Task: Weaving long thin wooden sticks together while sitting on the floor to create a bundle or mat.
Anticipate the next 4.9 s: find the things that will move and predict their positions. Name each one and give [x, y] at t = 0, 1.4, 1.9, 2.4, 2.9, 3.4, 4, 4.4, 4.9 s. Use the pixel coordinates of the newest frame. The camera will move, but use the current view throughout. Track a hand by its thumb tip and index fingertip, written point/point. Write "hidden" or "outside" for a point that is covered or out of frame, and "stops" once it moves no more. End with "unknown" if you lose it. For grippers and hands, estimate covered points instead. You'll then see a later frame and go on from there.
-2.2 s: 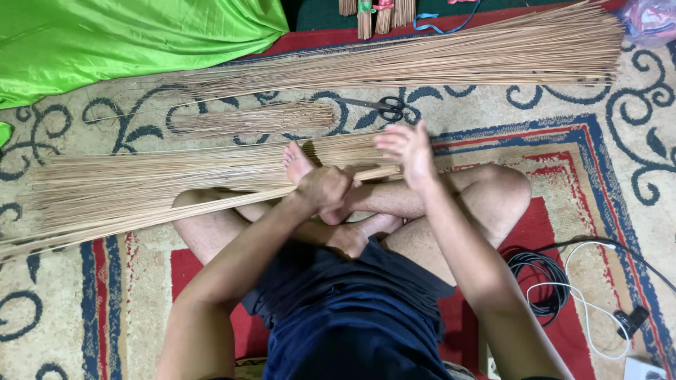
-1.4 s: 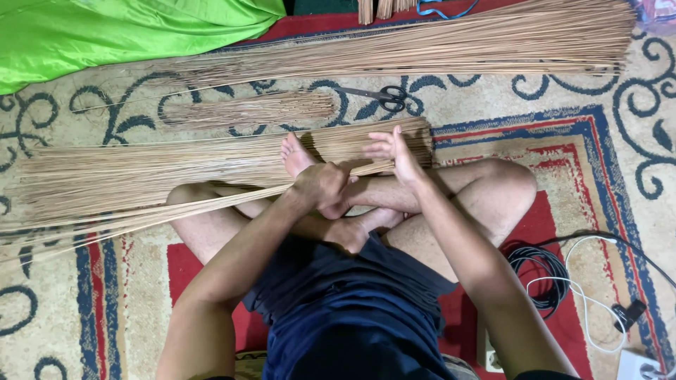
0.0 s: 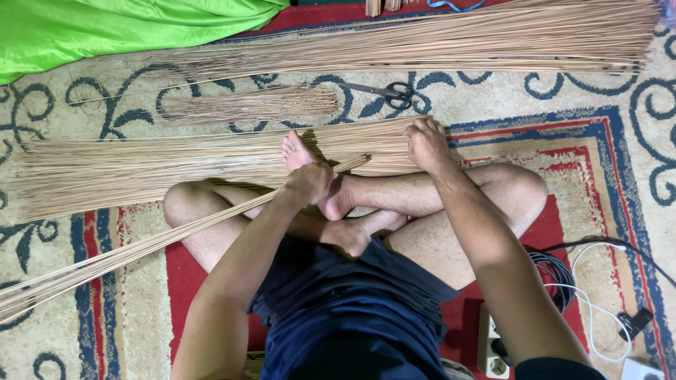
small bundle of long thin sticks: [190, 228] [189, 225] [194, 206] [195, 261] [201, 272] [190, 281] [189, 285] [179, 305] [190, 223]
left hand: [344, 175]/[324, 176] [334, 175]/[324, 178] [350, 111]/[334, 111] [349, 178]/[341, 181] [360, 178]/[348, 187] [355, 168]/[342, 180] [369, 175]/[355, 190] [369, 165]/[356, 180] [355, 173]/[340, 173]
right hand: [408, 141]/[407, 136] [415, 119]/[409, 116] [419, 108]/[416, 113] [380, 166]/[374, 169] [389, 170]/[387, 162] [394, 143]/[405, 125] [385, 147]/[395, 134] [386, 146]/[396, 134] [436, 126]/[424, 121]

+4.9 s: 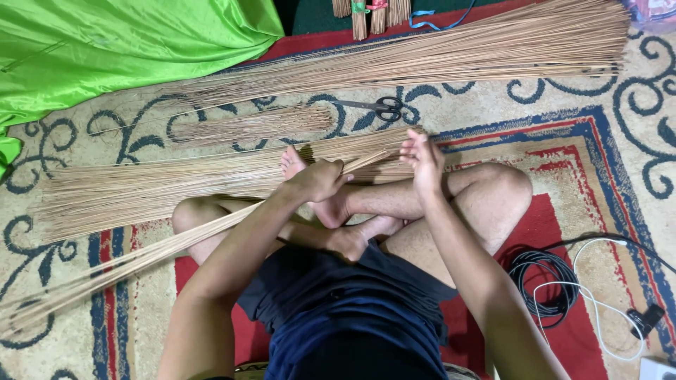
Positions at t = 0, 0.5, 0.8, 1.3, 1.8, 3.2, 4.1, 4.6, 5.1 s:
small bundle of long thin sticks: [201, 233] [204, 217] [203, 213] [202, 206] [201, 229] [202, 198] [199, 207] [200, 210] [200, 215]
left hand: [350, 181]/[337, 183] [357, 194]/[344, 191] [349, 193]/[337, 192] [352, 209]/[345, 196] [360, 201]/[350, 189] [337, 187]/[338, 191] [342, 190]/[339, 183] [345, 182]/[342, 179] [337, 186]/[341, 184]
right hand: [423, 134]/[412, 131] [443, 119]/[399, 119] [445, 118]/[402, 118] [361, 210]/[362, 190] [368, 186]/[379, 183] [369, 193]/[378, 194] [372, 183]/[376, 177] [373, 176]/[374, 166] [414, 119]/[378, 129]

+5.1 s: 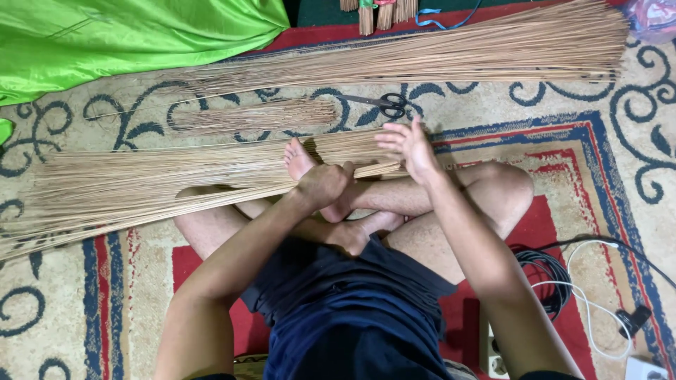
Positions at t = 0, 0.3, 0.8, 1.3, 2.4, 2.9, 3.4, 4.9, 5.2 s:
small bundle of long thin sticks: [201, 204] [207, 193] [205, 211] [203, 216] [204, 215] [205, 214] [206, 215] [304, 212] [191, 291]
left hand: [341, 179]/[344, 178] [344, 187]/[346, 185] [342, 170]/[323, 171] [335, 184]/[333, 179] [328, 184]/[331, 182] [330, 184]/[333, 180] [331, 183]/[333, 177] [357, 171]/[354, 181] [362, 175]/[350, 187]
right hand: [420, 114]/[383, 124] [399, 125]/[369, 139] [412, 137]/[411, 134] [400, 142]/[393, 136] [394, 133]/[394, 135] [396, 132]/[395, 131] [401, 125]/[397, 125] [396, 157]/[391, 163] [403, 163]/[399, 161]

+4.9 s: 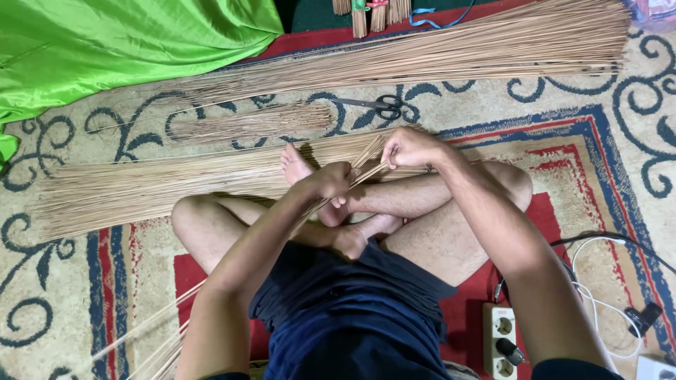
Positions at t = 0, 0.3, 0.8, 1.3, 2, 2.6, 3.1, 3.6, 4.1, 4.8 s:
small bundle of long thin sticks: [301, 218] [191, 300] [301, 212] [302, 213] [205, 214] [205, 192] [203, 185] [206, 205] [204, 184] [207, 177]
left hand: [353, 176]/[351, 186] [358, 180]/[347, 192] [350, 170]/[345, 182] [356, 157]/[353, 172] [353, 181]/[341, 175] [346, 189]/[341, 185] [353, 188]/[347, 191] [349, 188]/[348, 181] [338, 176]/[340, 179] [349, 166]/[343, 174]
right hand: [392, 161]/[387, 167] [398, 166]/[395, 164] [392, 137]/[399, 126] [375, 138]/[385, 122] [446, 113]/[407, 111] [444, 117]/[398, 119] [364, 204]/[362, 183] [378, 172]/[375, 169] [377, 188]/[384, 186] [373, 176]/[379, 172]

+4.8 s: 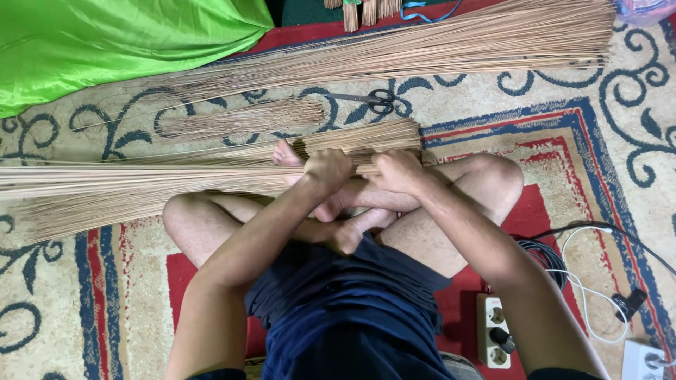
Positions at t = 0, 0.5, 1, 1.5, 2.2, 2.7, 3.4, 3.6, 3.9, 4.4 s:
small bundle of long thin sticks: [201, 175] [199, 199] [202, 186] [204, 196] [203, 219] [206, 200] [205, 202] [206, 185] [205, 188] [204, 202]
left hand: [344, 163]/[338, 171] [339, 184]/[333, 172] [337, 173]/[338, 177] [344, 180]/[340, 181] [361, 188]/[354, 185] [346, 176]/[349, 174] [347, 174]/[345, 171] [334, 168]/[335, 167] [337, 175]/[339, 173] [320, 179]/[321, 181]
right hand: [368, 172]/[374, 168] [370, 163]/[376, 164] [368, 183]/[378, 177] [373, 174]/[378, 169] [378, 167]/[380, 166] [388, 177]/[395, 170] [387, 165]/[389, 152] [401, 129]/[391, 117] [421, 113]/[383, 121] [385, 128]/[385, 125]

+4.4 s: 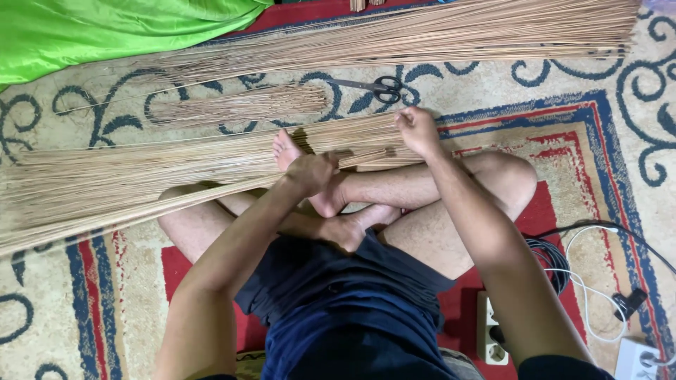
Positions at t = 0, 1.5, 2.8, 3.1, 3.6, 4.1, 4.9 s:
small bundle of long thin sticks: [201, 197] [202, 194] [195, 221] [200, 211] [201, 216] [202, 226] [212, 200]
left hand: [324, 174]/[325, 175] [326, 172]/[327, 165] [341, 156]/[339, 150] [339, 151]/[336, 145] [348, 160]/[341, 155] [367, 168]/[351, 168] [363, 183]/[353, 178]
right hand: [393, 118]/[393, 114] [382, 114]/[381, 115] [396, 152]/[391, 152] [412, 133]/[414, 127] [399, 131]/[412, 121] [396, 136]/[409, 129] [445, 110]/[401, 112]

